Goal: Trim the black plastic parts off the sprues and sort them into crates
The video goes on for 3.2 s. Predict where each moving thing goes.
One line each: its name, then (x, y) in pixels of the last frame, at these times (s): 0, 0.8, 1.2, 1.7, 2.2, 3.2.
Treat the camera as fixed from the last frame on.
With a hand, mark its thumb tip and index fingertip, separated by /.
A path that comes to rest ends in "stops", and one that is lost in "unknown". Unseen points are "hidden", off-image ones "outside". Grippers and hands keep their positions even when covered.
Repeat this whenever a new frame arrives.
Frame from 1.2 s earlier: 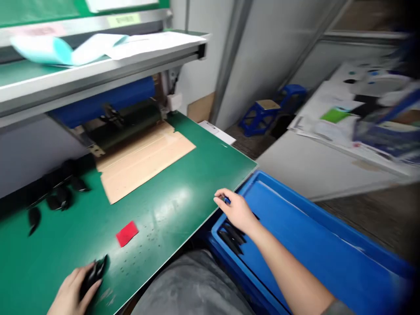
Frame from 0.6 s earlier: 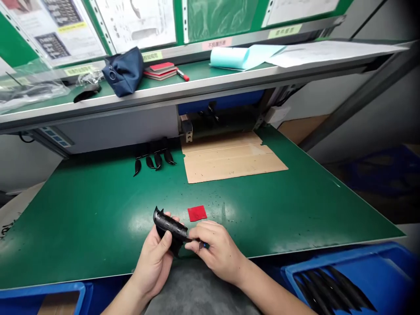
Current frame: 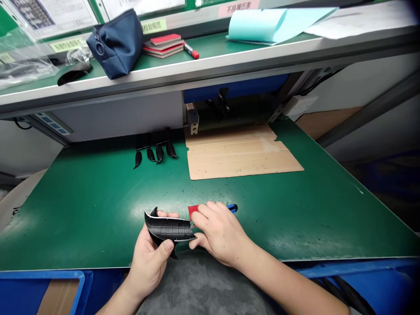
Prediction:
bunch of curved black plastic parts: (168, 230) (174, 230) (173, 230) (168, 215) (168, 218) (168, 220)
blue utility knife: (218, 212) (201, 211) (206, 213) (210, 214) (214, 215) hidden
left hand: (170, 238)/(164, 214) (173, 236)/(168, 215) (173, 237)/(167, 215) (167, 214)/(161, 197) (169, 220)/(162, 203) (166, 225)/(156, 206)
right hand: (189, 247)/(198, 226) (201, 241)/(195, 227) (198, 240)/(201, 240) (181, 239)/(186, 229) (182, 227)/(192, 225) (190, 242)/(185, 231)

